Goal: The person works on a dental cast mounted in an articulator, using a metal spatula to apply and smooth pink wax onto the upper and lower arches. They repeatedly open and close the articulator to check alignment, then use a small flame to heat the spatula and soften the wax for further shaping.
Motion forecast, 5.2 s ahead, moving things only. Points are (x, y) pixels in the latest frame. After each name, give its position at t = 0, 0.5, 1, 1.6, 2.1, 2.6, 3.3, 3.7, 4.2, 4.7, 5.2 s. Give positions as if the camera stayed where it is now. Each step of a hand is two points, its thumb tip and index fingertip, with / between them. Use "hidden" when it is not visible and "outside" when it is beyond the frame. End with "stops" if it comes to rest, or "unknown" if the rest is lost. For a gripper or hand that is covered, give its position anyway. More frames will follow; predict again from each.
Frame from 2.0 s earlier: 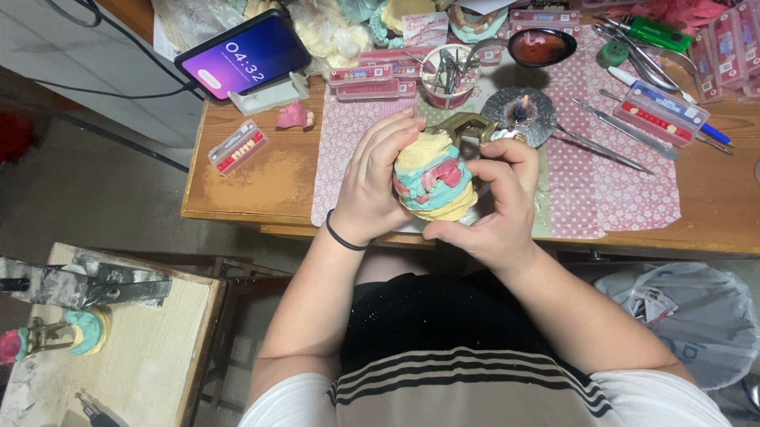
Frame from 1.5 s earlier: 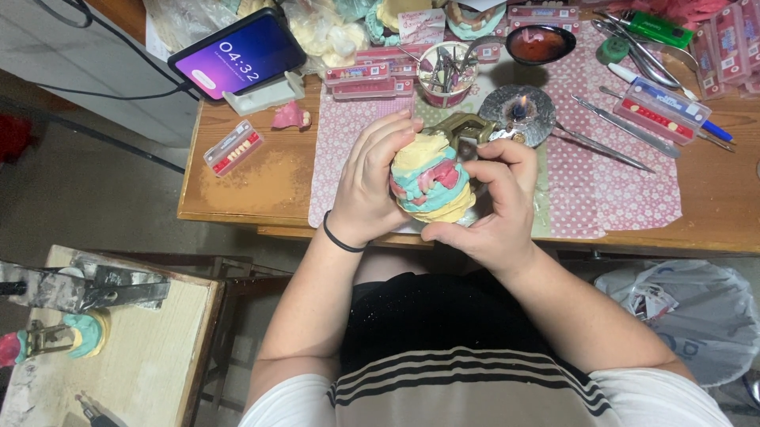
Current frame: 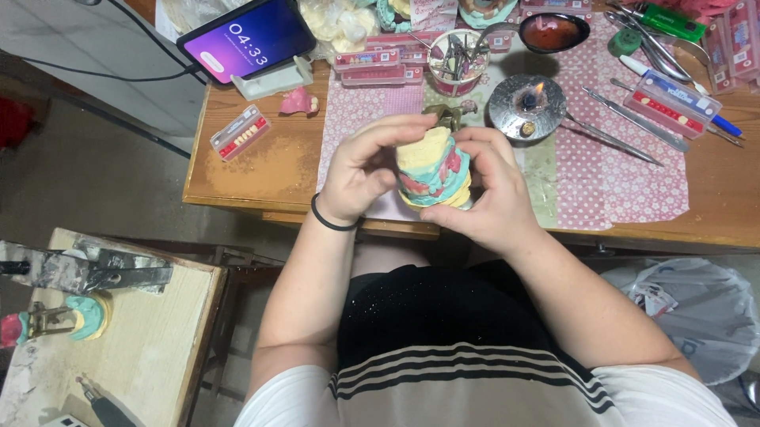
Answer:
brass articulator with dental casts: (433, 164) (407, 140) (403, 128) (407, 119) (418, 142) (430, 198) (420, 196) stops
metal wax spatula with pointed end: (610, 140) (610, 140) (610, 140) (603, 136) (631, 138) (622, 112) (575, 158) (548, 158) (537, 164) (497, 190) (508, 151)
left hand: (391, 184)/(426, 129) (375, 131)/(340, 58) (389, 74)/(359, 13) (409, 48)/(391, 13) (447, 64)/(445, 30) (466, 146)/(475, 133) (456, 136)/(467, 119) (457, 139)/(467, 119) (459, 142)/(467, 123) (454, 143)/(458, 125) (454, 148)/(461, 118)
right hand: (418, 216)/(450, 155) (416, 233)/(423, 170) (405, 224)/(420, 164) (588, 145)/(606, 143) (618, 140)/(618, 120) (602, 102)/(590, 97) (556, 152)/(542, 144) (538, 157)/(521, 156) (520, 162)/(504, 165) (480, 182)/(466, 182) (484, 146)/(491, 155)

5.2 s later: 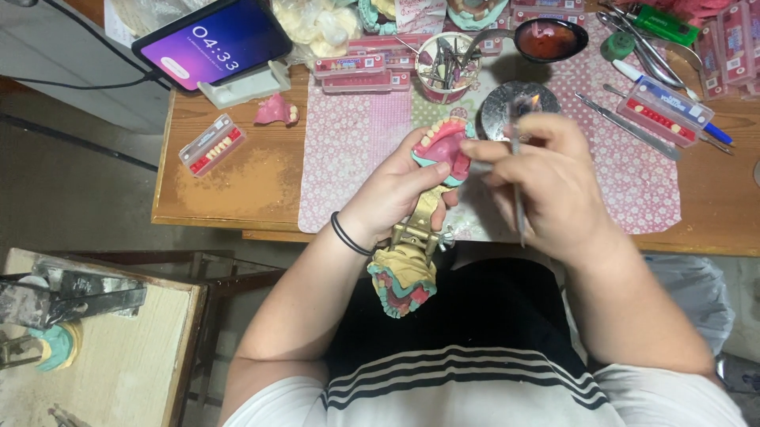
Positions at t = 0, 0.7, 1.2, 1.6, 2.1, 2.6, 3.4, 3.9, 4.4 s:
metal wax spatula with pointed end: (518, 184) (448, 127) (650, 45) (649, 40) (613, 138) (602, 136) stops
small pink wax scrap: hidden hidden (575, 33) (556, 46) stops
left hand: (451, 167)/(457, 132) (455, 168)/(451, 145) (453, 168)/(457, 142) (451, 170)/(458, 147) (447, 166)/(458, 140) (437, 161)/(448, 133) stops
right hand: (486, 170)/(494, 180) (438, 179)/(461, 174) (578, 37)/(632, 26) (604, 2)/(609, 11) (599, 126)/(594, 117) (616, 126)/(594, 125) (609, 132)/(592, 128) stops

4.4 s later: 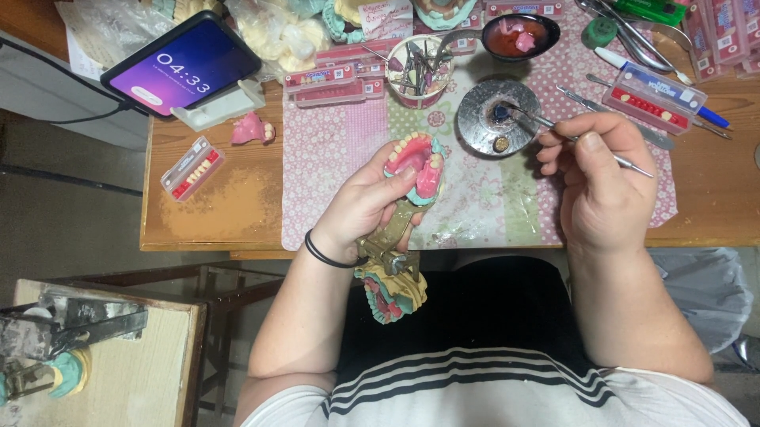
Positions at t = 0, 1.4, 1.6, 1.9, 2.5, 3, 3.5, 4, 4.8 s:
metal wax spatula with pointed end: (577, 140) (535, 192) (517, 193) (518, 191) (514, 199) (517, 198) (514, 197) (518, 199) (576, 134)
right hand: (583, 135)/(568, 128) (542, 197)/(519, 181) (523, 204)/(498, 188) (523, 203)/(498, 188) (521, 207)/(495, 194) (519, 210)/(499, 195) (525, 206)/(498, 193) (523, 211)/(501, 195) (589, 144)/(571, 133)

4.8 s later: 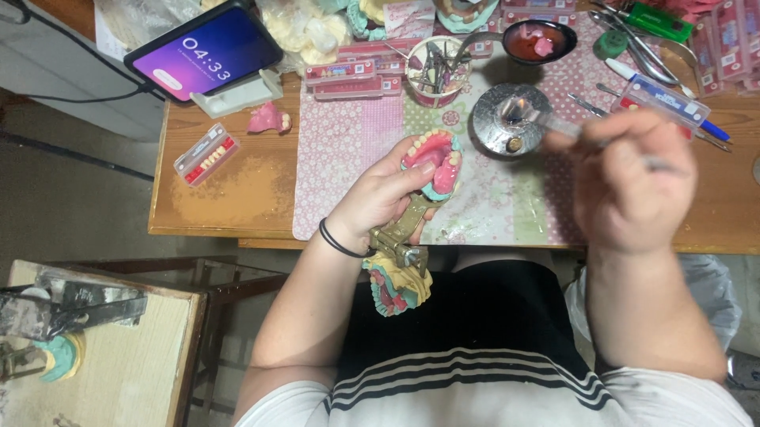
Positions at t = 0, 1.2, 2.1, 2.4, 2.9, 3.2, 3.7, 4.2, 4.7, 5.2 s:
brass articulator with dental casts: (406, 228) (404, 226) (368, 155) (372, 153) (372, 153) (361, 157) stops
metal wax spatula with pointed end: (591, 138) (686, 92) (590, 138) (591, 138) (595, 144) (574, 142) stops
pink wax denture plate: (267, 120) (267, 120) (267, 120) (267, 120) (267, 120) (267, 120) (267, 120) (289, 124) (286, 156) (534, 222)
left hand: (432, 167)/(442, 140) (429, 165)/(437, 139) (351, 82)/(328, 60) (356, 94)/(331, 68) (353, 98)/(322, 80) (262, 135)/(237, 114) (152, 185)/(139, 165) (266, 126)/(267, 112) (287, 162)/(280, 156) (525, 223)/(535, 219)
right hand: (609, 144)/(591, 133) (670, 108)/(660, 76) (605, 145)/(602, 122) (607, 143)/(604, 124) (612, 137)/(613, 123) (646, 128)/(645, 136) (398, 265)/(386, 252) (263, 306)/(259, 294) (571, 191)/(569, 191) (693, 136)/(719, 103)

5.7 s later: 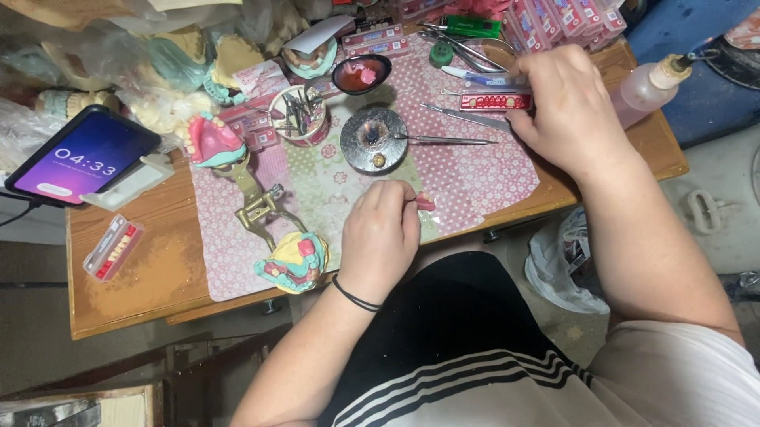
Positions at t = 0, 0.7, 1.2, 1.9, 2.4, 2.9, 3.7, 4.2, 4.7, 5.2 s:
double-ended metal wax carver: (499, 102) (499, 102) (499, 102) (499, 102) (499, 102) (499, 102) (515, 110) (475, 219) (475, 233) (447, 244)
clear denture teeth case with blue label: (496, 95) (428, 70) hidden hidden hidden hidden hidden hidden hidden hidden
right hand: (518, 111)/(520, 74) (446, 80)/(447, 56) (393, 69)/(386, 61) (388, 74)/(391, 62) (389, 92)/(394, 82) (481, 39)/(498, 49) (522, 122)/(517, 116) (440, 208)/(454, 214) (433, 213)/(448, 221) (424, 224)/(430, 232)

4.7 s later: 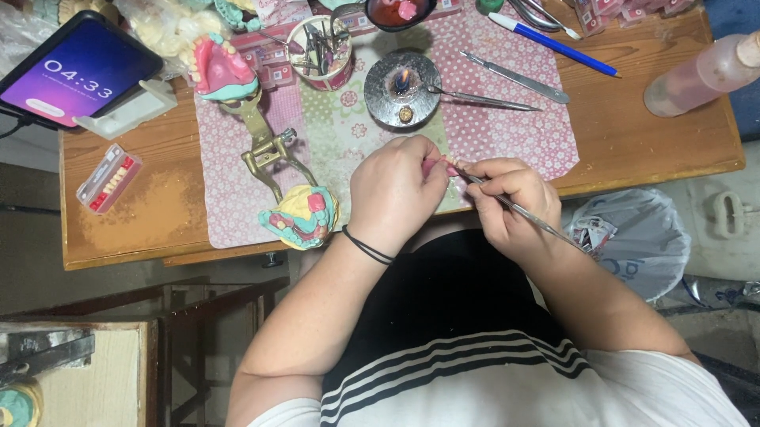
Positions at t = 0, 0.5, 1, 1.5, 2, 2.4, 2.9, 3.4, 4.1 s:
double-ended metal wax carver: (518, 209) (486, 216) (513, 212) (508, 163) (757, 269) (707, 250) (558, 196) (523, 207) (514, 227)
pink wax denture plate: (436, 167) (436, 167) (430, 169) (430, 160) (696, 226) hidden hidden hidden hidden
left hand: (438, 165)/(429, 174) (438, 164)/(431, 174) (434, 168)/(430, 177) (428, 161)/(424, 142) (449, 169)/(452, 152) (471, 170)/(454, 142) (464, 166)/(461, 148) (467, 163)/(464, 151) (468, 165)/(469, 155)
right hand: (468, 182)/(483, 193) (457, 192)/(462, 202) (471, 178)/(481, 188) (457, 166)/(488, 169) (722, 221)/(758, 234) (681, 205)/(681, 172) (503, 177)/(514, 176) (493, 184)/(504, 202) (489, 197)/(493, 208)

